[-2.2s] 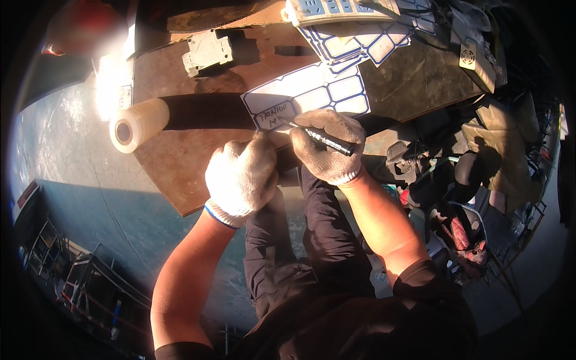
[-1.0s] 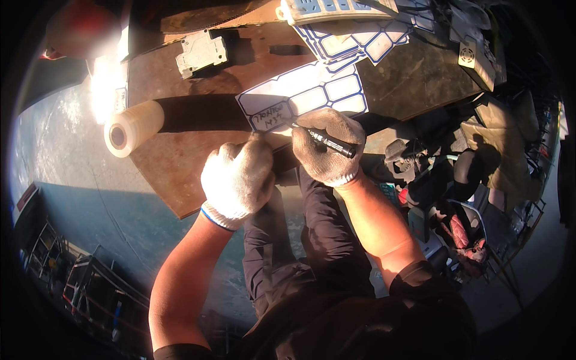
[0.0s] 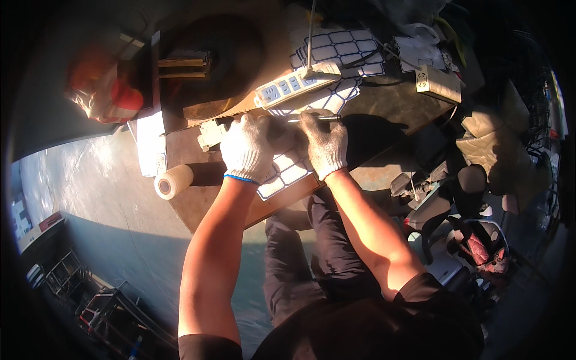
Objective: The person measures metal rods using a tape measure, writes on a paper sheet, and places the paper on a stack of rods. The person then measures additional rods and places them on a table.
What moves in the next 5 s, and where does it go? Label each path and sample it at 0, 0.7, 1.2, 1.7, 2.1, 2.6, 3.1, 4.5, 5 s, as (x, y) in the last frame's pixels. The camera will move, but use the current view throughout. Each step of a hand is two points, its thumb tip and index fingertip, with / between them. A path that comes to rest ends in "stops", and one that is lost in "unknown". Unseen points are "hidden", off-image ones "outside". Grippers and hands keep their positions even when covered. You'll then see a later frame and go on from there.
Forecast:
black marker pen: (317, 118) (320, 122) (318, 129) (310, 132) (251, 112) (239, 118) (239, 118) hidden hidden
black marker cap: (263, 127) (259, 127) (270, 146) (280, 145) (242, 137) (237, 137) (237, 137) hidden hidden
sheet of blue-bordered labels: (284, 169) (284, 169) (284, 169) (284, 169) (284, 169) (286, 171) (264, 268) outside outside
handwritten sticker label: (264, 173) (264, 173) (264, 173) (264, 173) (264, 173) (268, 173) hidden outside outside
green and black tape measure: hidden hidden (259, 180) (267, 180) (244, 200) hidden hidden outside outside
left hand: (268, 131)/(264, 120) (250, 133)/(251, 128) (253, 149)/(257, 145) (263, 153)/(267, 147) (237, 180)/(238, 171) (251, 238)/(253, 233) (248, 270)/(239, 256) outside outside
right hand: (302, 116)/(303, 116) (307, 120)/(302, 121) (306, 125)/(300, 129) (293, 131)/(293, 134) (239, 108)/(256, 120) (285, 169)/(279, 151) (249, 252)/(244, 249) outside outside

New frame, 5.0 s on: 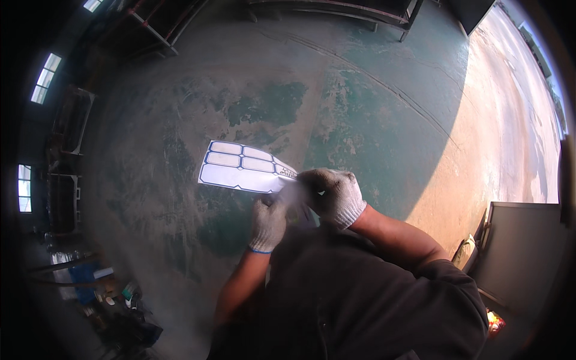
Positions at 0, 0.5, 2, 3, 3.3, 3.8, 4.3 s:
sheet of blue-bordered labels: (247, 168) (192, 58) outside outside outside outside outside
handwritten sticker label: (286, 172) (217, 73) (176, 1) outside outside outside outside
green and black tape measure: (286, 207) (217, 108) (171, 15) outside outside outside outside
left hand: (288, 191)/(293, 187) (222, 88)/(228, 93) (174, 9)/(177, 11) outside outside outside outside
right hand: (305, 195)/(301, 181) (229, 83)/(232, 84) (176, 4)/(178, 5) outside outside outside outside

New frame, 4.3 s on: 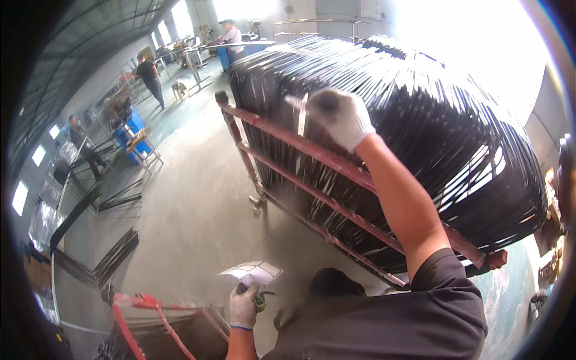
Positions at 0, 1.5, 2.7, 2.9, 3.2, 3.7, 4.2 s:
sheet of blue-bordered labels: (252, 272) (224, 169) (171, 160) (161, 160) (146, 156) (137, 150) (144, 142)
green and black tape measure: (258, 301) (227, 193) (164, 175) (160, 177) (149, 170) (137, 171) (139, 175)
left hand: (255, 284)/(257, 281) (227, 180)/(229, 182) (166, 161)/(172, 165) (160, 165)/(165, 169) (147, 160)/(152, 164) (133, 167)/(138, 166) (138, 174)/(141, 173)
right hand: (306, 107)/(316, 108) (296, 45)/(307, 46) (183, 156)/(185, 162) (167, 155)/(170, 158) (152, 151)/(153, 152) (140, 146)/(141, 147) (147, 139)/(148, 140)

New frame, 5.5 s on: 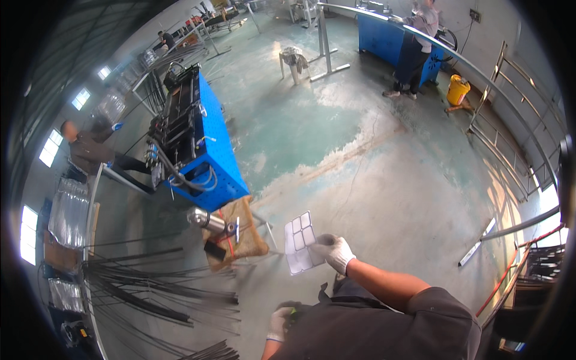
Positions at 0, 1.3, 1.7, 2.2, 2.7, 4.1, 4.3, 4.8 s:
sheet of blue-bordered labels: (302, 243) (325, 85) (321, 73) (299, 64) (234, 39) (230, 27) stops
green and black tape measure: (291, 314) hidden hidden hidden (232, 50) hidden hidden (228, 25)
left hand: (290, 309)/(295, 307) (277, 148)/(278, 151) (265, 108)/(266, 111) (247, 76)/(248, 80) (228, 49)/(234, 49) (228, 29)/(228, 31) (229, 27)/(228, 28) (229, 24)/(229, 25)
right hand: (314, 248)/(316, 246) (328, 81)/(331, 83) (323, 72)/(327, 74) (301, 60)/(303, 61) (238, 37)/(239, 38) (232, 24)/(233, 25) stops

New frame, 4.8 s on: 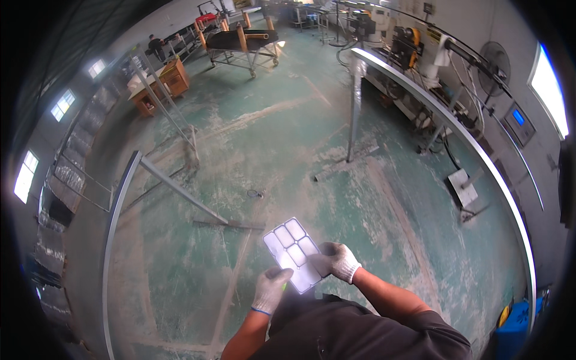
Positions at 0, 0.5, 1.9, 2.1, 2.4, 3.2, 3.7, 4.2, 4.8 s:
sheet of blue-bordered labels: (296, 255) (312, 128) (263, 75) (238, 62) (210, 58) (178, 62) (175, 62) stops
green and black tape measure: (284, 286) (259, 170) (213, 93) hidden hidden hidden hidden hidden hidden
left hand: (290, 271)/(290, 271) (262, 161)/(263, 163) (215, 91)/(215, 92) (213, 85)/(213, 88) (202, 82)/(203, 84) (177, 74)/(177, 76) (176, 71)/(176, 72) (173, 74)/(174, 75) (182, 64)/(184, 64)
right hand: (314, 255)/(318, 254) (327, 145)/(330, 149) (272, 81)/(275, 84) (245, 66)/(248, 68) (215, 60)/(217, 61) (180, 67)/(180, 68) (177, 67)/(178, 68) (173, 71)/(174, 72) (182, 63)/(183, 66)

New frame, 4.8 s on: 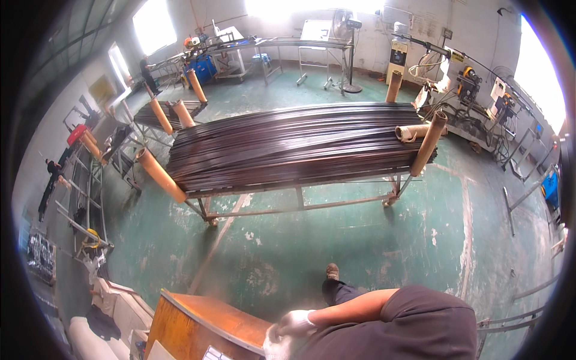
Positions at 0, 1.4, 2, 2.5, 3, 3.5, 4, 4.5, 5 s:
green and black tape measure: hidden (313, 162) (311, 157) (300, 165) (293, 173) (287, 181) (285, 188) (282, 198) (281, 198)
left hand: (288, 334)/(278, 325) (313, 159)/(311, 160) (311, 159)/(313, 160) (305, 163)/(305, 169) (299, 173)/(299, 178) (293, 178)/(292, 185) (291, 190)/(290, 195) (286, 199)/(285, 204) (286, 197)/(285, 203)
right hand: (279, 334)/(284, 332) (310, 158)/(313, 164) (309, 152)/(314, 158) (320, 152)/(322, 156) (329, 151)/(331, 157) (353, 152)/(352, 159) (355, 152)/(355, 160) (352, 155)/(351, 160) (347, 150)/(347, 157)

